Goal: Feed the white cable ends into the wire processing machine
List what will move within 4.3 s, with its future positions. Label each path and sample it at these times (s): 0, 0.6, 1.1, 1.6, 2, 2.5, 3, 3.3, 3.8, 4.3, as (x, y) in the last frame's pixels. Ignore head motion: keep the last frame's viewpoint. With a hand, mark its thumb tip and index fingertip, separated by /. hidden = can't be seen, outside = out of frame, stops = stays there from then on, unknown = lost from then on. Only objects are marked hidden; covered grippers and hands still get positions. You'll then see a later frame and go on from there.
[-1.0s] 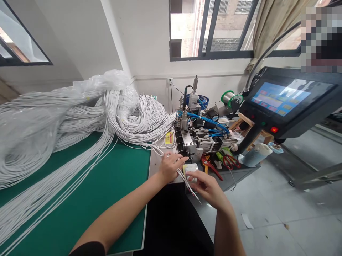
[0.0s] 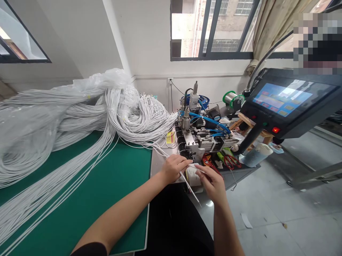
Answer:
small bunch of white cables: (182, 175) (183, 176) (183, 171) (182, 172) (184, 171) (182, 170) (182, 171) (183, 170) (186, 169) (186, 167)
left hand: (189, 166)/(192, 162) (190, 167)/(190, 167) (184, 162)/(188, 160) (180, 165)/(189, 159) (180, 164)/(192, 158) (181, 163)/(186, 159) (184, 161)/(189, 158) (186, 162)/(190, 160) (192, 168)/(195, 163) (189, 164)/(187, 165)
right hand: (198, 173)/(194, 167) (203, 164)/(201, 163) (199, 159)/(197, 159) (196, 157)/(196, 160) (195, 157)/(197, 161) (199, 158)/(201, 166) (197, 172)/(196, 172) (193, 183)/(189, 178) (206, 164)/(206, 163) (203, 161)/(199, 160)

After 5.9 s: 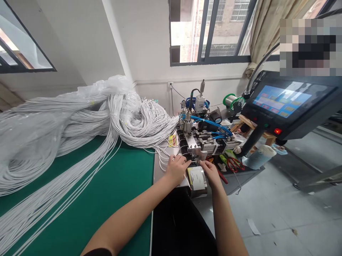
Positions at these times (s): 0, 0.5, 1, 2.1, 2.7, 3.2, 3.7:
small bunch of white cables: (185, 173) (185, 173) (192, 165) (192, 165) (190, 162) (191, 162) (182, 156)
left hand: (185, 166)/(191, 161) (185, 165)/(191, 158) (193, 167)/(195, 163) (190, 164)/(190, 167) (186, 166)/(194, 162) (187, 165)/(196, 161) (182, 167)/(184, 158)
right hand: (200, 161)/(203, 168) (199, 172)/(198, 173) (202, 165)/(200, 164) (201, 163)/(197, 162) (198, 159)/(199, 163) (198, 160)/(200, 164) (208, 166)/(210, 173)

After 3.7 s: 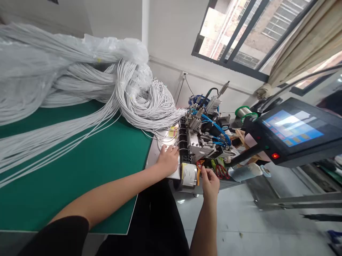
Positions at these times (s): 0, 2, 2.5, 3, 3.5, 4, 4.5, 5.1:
bundle of white cables with metal plugs: (172, 119) (170, 107) (158, 89) (157, 101) (158, 108) (153, 113) (149, 117) (147, 128)
left hand: (176, 159)/(180, 152) (175, 111)/(174, 109) (169, 85)/(168, 83) (173, 96)/(168, 98) (172, 104)/(167, 108) (167, 110)/(163, 118) (162, 118)/(162, 121) (158, 132)/(154, 137)
right hand: (202, 167)/(201, 173) (179, 173)/(178, 178) unknown

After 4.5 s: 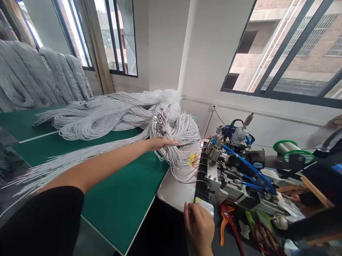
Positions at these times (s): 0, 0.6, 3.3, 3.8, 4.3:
bundle of white cables with metal plugs: (168, 142) (165, 151) (166, 129) stops
large bundle of white cables: (75, 158) (75, 158) (106, 146) (109, 167) (92, 180)
left hand: (177, 143)/(178, 146) (172, 155)/(170, 160) (135, 144)/(133, 139) (121, 171)/(119, 163) (112, 183)/(114, 179)

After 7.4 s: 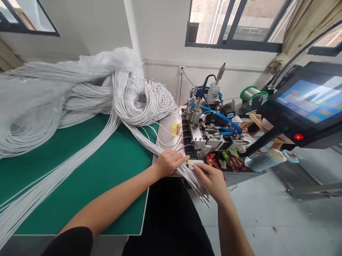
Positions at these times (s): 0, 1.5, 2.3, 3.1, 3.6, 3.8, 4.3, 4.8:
white cable: hidden (194, 156) (188, 146) stops
white cable: hidden hidden hidden (194, 161) (192, 158) (193, 157) (189, 154) (190, 155)
left hand: (186, 167)/(189, 158) (182, 158)/(190, 155) (180, 158)/(187, 156) (182, 158)/(186, 160) (181, 157)/(187, 158) (182, 158)/(188, 157) (181, 157)/(185, 155) (179, 160)/(184, 156)
right hand: (195, 168)/(192, 168) (200, 154)/(202, 160) (212, 170)/(212, 173) (208, 160)/(208, 161) (207, 157)/(205, 157) (205, 156)/(205, 157) (201, 154)/(204, 159) (201, 156)/(204, 161)

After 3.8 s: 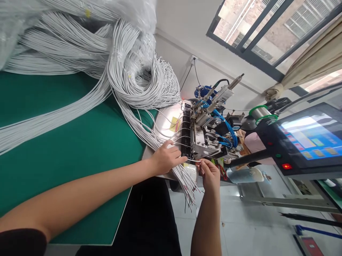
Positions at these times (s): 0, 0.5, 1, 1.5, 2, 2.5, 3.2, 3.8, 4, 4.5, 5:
bunch of white cables with stripped ends: (175, 166) (174, 165) (173, 164) (174, 165) (174, 167) (174, 170) (172, 172) (176, 167) (174, 167) (174, 166) (173, 164)
white cable: (192, 161) (188, 156) (188, 157) (187, 147) (187, 147) (187, 147) hidden hidden hidden hidden hidden
white cable: hidden hidden hidden hidden hidden (194, 167) (191, 166) (190, 157) (189, 158) (188, 157) (184, 154)
left hand: (178, 157)/(185, 158) (176, 157)/(181, 155) (173, 158)/(179, 155) (175, 155)/(184, 156) (177, 157)/(185, 158) (177, 162)/(182, 163) (176, 167)/(177, 166) (174, 159)/(183, 157) stops
right hand: (201, 161)/(199, 161) (197, 158)/(197, 163) (196, 159)/(196, 164) (203, 179)/(200, 180) (199, 176)/(198, 180) (209, 166)/(206, 171) (207, 159)/(200, 163) (196, 157)/(195, 162) (196, 158)/(196, 164) (196, 157)/(195, 164) (202, 182)/(200, 183)

